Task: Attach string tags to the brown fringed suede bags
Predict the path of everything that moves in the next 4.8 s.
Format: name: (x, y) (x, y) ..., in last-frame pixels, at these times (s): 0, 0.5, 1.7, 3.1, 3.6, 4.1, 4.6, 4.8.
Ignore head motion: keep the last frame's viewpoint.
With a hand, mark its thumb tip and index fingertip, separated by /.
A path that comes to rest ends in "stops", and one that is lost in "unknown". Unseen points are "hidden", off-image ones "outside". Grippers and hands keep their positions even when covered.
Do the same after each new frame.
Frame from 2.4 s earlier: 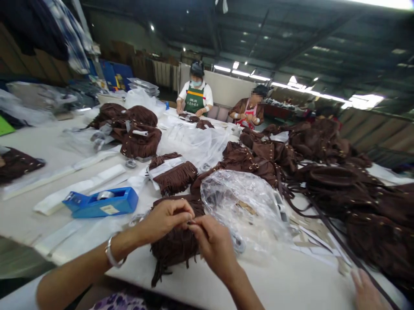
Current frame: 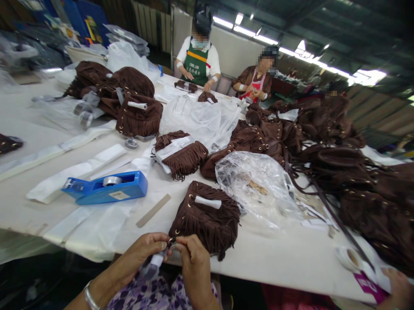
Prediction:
brown paper tag with string: (175, 245) (175, 248) (173, 247) (165, 243) (165, 247) (177, 256) (184, 248) (180, 248)
left hand: (169, 242)/(174, 242) (168, 245)/(172, 245) (172, 246)/(176, 246) (156, 230)/(156, 235) (155, 254)/(150, 254) (142, 240)/(141, 243) (136, 244)/(130, 249) (124, 255)/(121, 259)
right hand: (182, 245)/(176, 243) (181, 247)/(178, 250) (180, 247)/(175, 250) (172, 253)/(171, 247) (172, 250)/(170, 248) (173, 263)/(173, 251) (182, 250)/(187, 240) (180, 248)/(182, 240)

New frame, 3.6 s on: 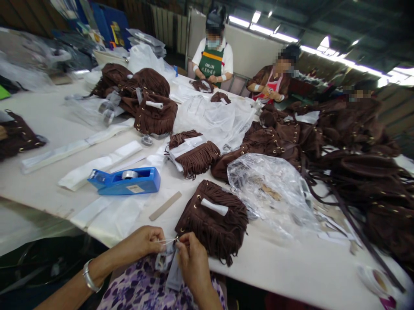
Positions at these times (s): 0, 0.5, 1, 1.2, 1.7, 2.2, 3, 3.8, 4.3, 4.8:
brown paper tag with string: (176, 242) (188, 252) (194, 245) (191, 246) (185, 245) (155, 238) (157, 235) (159, 241) (147, 246) hidden
left hand: (167, 248)/(162, 248) (156, 233)/(155, 236) (150, 237)/(145, 240) (139, 245)/(136, 249) (139, 237)/(134, 242) (147, 236)/(143, 240) (151, 236)/(146, 240) (166, 237)/(170, 229) (150, 231)/(165, 233) (157, 237)/(161, 228)
right hand: (183, 246)/(180, 244) (183, 259)/(184, 247) (193, 247)/(198, 238) (191, 246)/(193, 237) (189, 247)/(185, 241) (162, 239)/(156, 239) (169, 232)/(164, 236) (172, 234)/(174, 228) (164, 251)/(155, 244) (150, 260)/(154, 230)

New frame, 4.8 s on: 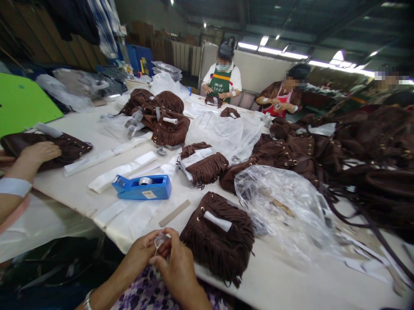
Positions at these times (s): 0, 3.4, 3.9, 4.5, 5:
brown fringed suede bag: (219, 235) (104, 94) (108, 130) stops
brown fringed suede bag: (171, 129) (171, 129) (171, 129) (170, 127) (176, 101)
left hand: (166, 241)/(170, 233) (30, 49)/(63, 69) unknown

